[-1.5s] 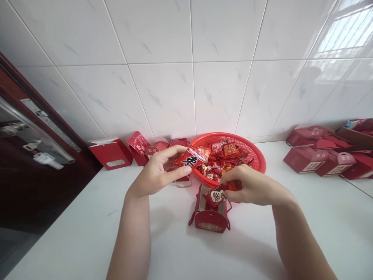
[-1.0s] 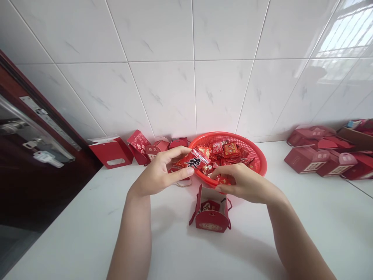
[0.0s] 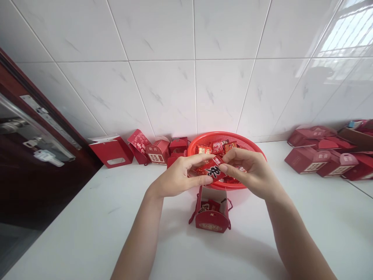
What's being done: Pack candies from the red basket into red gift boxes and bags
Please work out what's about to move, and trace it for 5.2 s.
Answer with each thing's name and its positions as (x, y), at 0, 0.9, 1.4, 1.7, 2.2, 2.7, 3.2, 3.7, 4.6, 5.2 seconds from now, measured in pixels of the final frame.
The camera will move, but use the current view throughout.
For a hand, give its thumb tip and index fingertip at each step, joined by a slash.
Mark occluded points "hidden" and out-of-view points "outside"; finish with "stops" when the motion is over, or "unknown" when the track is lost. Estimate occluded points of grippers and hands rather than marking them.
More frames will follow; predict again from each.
red gift box with cord handles: (212, 213) (212, 213) (212, 213) (212, 213) (207, 217) (205, 216) (214, 219) (215, 220) (206, 221) (189, 221)
red snack packet with black character: (212, 170) (211, 191) (206, 208) (206, 208) (206, 208) hidden hidden hidden hidden hidden
left hand: (215, 180)/(217, 158) (201, 200)/(206, 197) (198, 202)/(205, 194) (198, 201)/(205, 190) (203, 203)/(204, 195) (211, 210)/(205, 196) (210, 214)/(199, 194) (210, 215)/(206, 197) (204, 210)/(200, 205) (196, 207)/(184, 209)
right hand: (218, 164)/(226, 171) (214, 182)/(216, 189) (214, 189)/(209, 194) (222, 189)/(215, 192) (224, 202)/(212, 205) (225, 206)/(218, 210) (231, 207)/(220, 206) (230, 207)/(234, 207) (223, 211)/(228, 206) (210, 222)/(210, 212)

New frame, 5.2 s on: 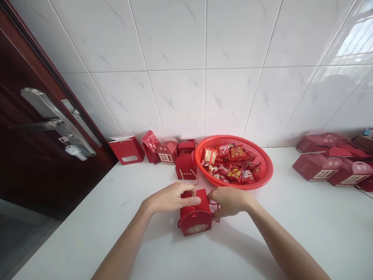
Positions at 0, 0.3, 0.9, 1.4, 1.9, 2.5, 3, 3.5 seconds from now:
red gift box with cord handles: (195, 215) (193, 217) (194, 217) (198, 215) (197, 213) (198, 212) (210, 208) (209, 216)
left hand: (202, 202)/(191, 205) (195, 211)/(191, 204) (195, 210)/(188, 203) (198, 202)/(194, 202) (184, 216)/(189, 195) (186, 194)/(190, 185) (198, 200)/(204, 175) (204, 213)/(207, 172)
right hand: (215, 220)/(214, 211) (213, 219)/(210, 205) (211, 205)/(209, 197) (204, 212)/(199, 209) (206, 213)/(197, 215) (204, 213)/(201, 209) (203, 194)/(205, 188) (208, 201)/(204, 189)

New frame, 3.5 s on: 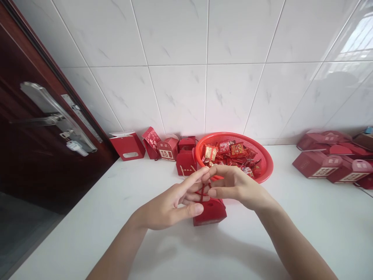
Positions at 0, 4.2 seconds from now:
red gift box with cord handles: (209, 210) (299, 162)
red gift bag with oblong window: (128, 146) (130, 158)
left hand: (204, 207)/(207, 168) (127, 147)/(129, 147)

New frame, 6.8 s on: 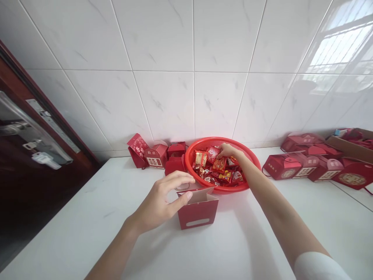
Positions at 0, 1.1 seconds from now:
orange and red candy packet: (220, 163) (210, 157)
left hand: (190, 191)/(197, 184) (206, 161)/(203, 153)

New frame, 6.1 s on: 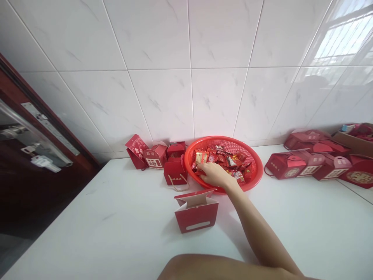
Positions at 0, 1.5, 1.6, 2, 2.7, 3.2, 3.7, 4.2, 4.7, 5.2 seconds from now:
right hand: (202, 173)/(199, 173) (206, 165)/(205, 167) (209, 159)/(208, 162) (204, 156)/(202, 158) (224, 174)/(225, 170) (237, 169)/(227, 163) (222, 161)/(218, 159) (218, 153)/(219, 157) (215, 164)/(222, 164) (218, 175)/(213, 170)

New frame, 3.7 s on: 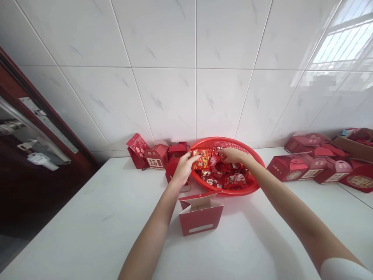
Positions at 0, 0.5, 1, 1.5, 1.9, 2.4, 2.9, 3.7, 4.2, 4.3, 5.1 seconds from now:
red candy packet with round white label: hidden hidden hidden hidden hidden (213, 153) (212, 145) (204, 156) stops
right hand: (225, 163)/(220, 160) (221, 154)/(221, 158) (217, 166)/(224, 166) (221, 176)/(215, 171) (220, 179)/(219, 172) (211, 156)/(220, 156) (212, 146)/(214, 144) (213, 179)/(210, 172) (225, 153)/(218, 150) (220, 160)/(214, 160) (216, 175)/(210, 169)

